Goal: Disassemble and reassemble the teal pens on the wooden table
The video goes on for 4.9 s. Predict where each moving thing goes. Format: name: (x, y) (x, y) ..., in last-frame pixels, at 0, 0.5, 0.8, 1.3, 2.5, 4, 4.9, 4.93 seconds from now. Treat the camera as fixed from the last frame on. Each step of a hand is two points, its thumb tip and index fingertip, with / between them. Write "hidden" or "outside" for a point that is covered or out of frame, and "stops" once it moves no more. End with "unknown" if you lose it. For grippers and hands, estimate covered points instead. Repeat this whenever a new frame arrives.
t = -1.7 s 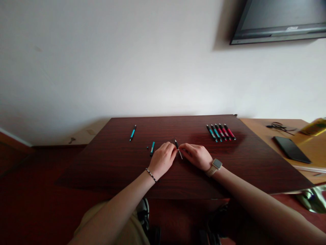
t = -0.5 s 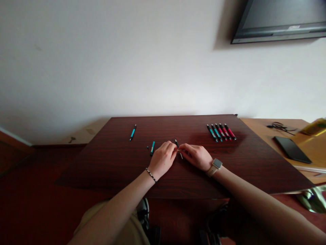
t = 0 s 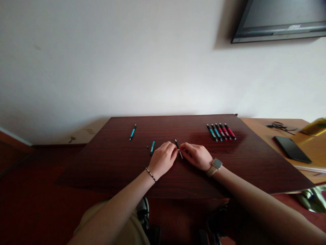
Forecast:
teal pen barrel: (153, 147) (153, 147) (153, 147) (153, 147) (153, 147) hidden (162, 145) (162, 145)
small white pen plunger: (179, 150) (179, 150) (178, 150) (179, 150) (189, 136) (190, 134) (184, 140) (184, 140)
left hand: (176, 151)/(176, 152) (175, 151)/(176, 153) (176, 151)/(176, 153) (175, 151)/(176, 152) (175, 152)/(177, 153) (158, 148)/(162, 146) (158, 148)/(164, 140) (158, 148)/(164, 141)
right hand: (182, 152)/(181, 151) (182, 152)/(180, 151) (182, 152)/(180, 151) (182, 152)/(179, 151) (190, 138)/(190, 138) (191, 137)/(191, 138) (186, 142)/(186, 142) (186, 142)/(186, 142)

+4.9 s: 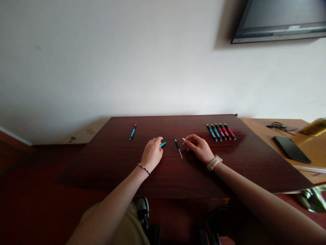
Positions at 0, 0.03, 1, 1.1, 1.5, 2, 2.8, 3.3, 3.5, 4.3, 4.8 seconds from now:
teal pen barrel: (162, 145) (162, 145) (164, 143) (164, 142) (165, 143) (167, 145) (172, 145) (172, 147) (170, 146) (171, 148) (172, 148)
small white pen plunger: (184, 140) (184, 140) (182, 140) (182, 140) (182, 141) (180, 144) (179, 144) (178, 145) (178, 145) hidden hidden
left hand: (158, 147)/(164, 140) (158, 148)/(164, 140) (163, 145)/(167, 140) (164, 144)/(168, 140) (167, 145)/(167, 141) (170, 144)/(165, 143) (172, 147)/(176, 145) (174, 149)/(176, 147) (173, 147)/(175, 146) (174, 149)/(176, 148) (173, 149)/(177, 144)
right hand: (185, 141)/(186, 142) (185, 141)/(186, 142) (184, 143)/(185, 143) (184, 143)/(185, 143) (184, 144)/(184, 144) (182, 146)/(182, 146) stops

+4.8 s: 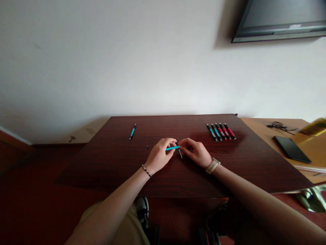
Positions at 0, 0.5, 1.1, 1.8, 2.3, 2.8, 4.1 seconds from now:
teal pen barrel: (172, 148) (173, 147) (172, 146) (168, 141) (153, 134) (156, 134) (159, 137)
black pen grip with ink refill: (179, 150) (179, 150) (179, 150) (178, 146) (178, 145) (181, 142) (180, 144)
left hand: (173, 149)/(177, 144) (173, 149)/(177, 146) (172, 147)/(175, 144) (170, 142)/(171, 138) (154, 132)/(153, 129) (155, 132)/(155, 130) (159, 134)/(156, 130)
right hand: (181, 148)/(180, 147) (181, 149)/(178, 146) (178, 154)/(175, 150) (184, 149)/(183, 145) (185, 147)/(182, 145) (188, 143)/(182, 140) (186, 145)/(181, 143)

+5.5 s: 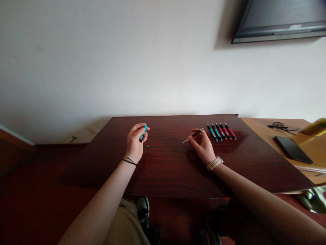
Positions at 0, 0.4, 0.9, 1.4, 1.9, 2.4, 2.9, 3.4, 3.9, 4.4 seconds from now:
teal pen barrel: (144, 133) (167, 142) (169, 146) (171, 147) (168, 146) (169, 146) (169, 146) (169, 146) (169, 147) (170, 141)
black pen grip with ink refill: (195, 134) (192, 136) (188, 138) (186, 141) (180, 141) (178, 142) (177, 144) (177, 144) (178, 145) (179, 139)
left hand: (145, 129)/(144, 126) (170, 144)/(171, 142) (175, 146)/(175, 147) (178, 147)/(177, 148) (174, 146)/(174, 148) (175, 145)/(174, 146) (175, 146)/(174, 147) (175, 146)/(174, 146) (176, 147)/(175, 147) (171, 139)/(171, 140)
right hand: (190, 138)/(193, 132) (188, 139)/(194, 135) (185, 142)/(189, 137) (181, 145)/(184, 142) (186, 140)/(186, 138) (183, 143)/(183, 141) (181, 144)/(182, 143) (182, 144)/(182, 144) (182, 142)/(184, 149) (185, 139)/(185, 142)

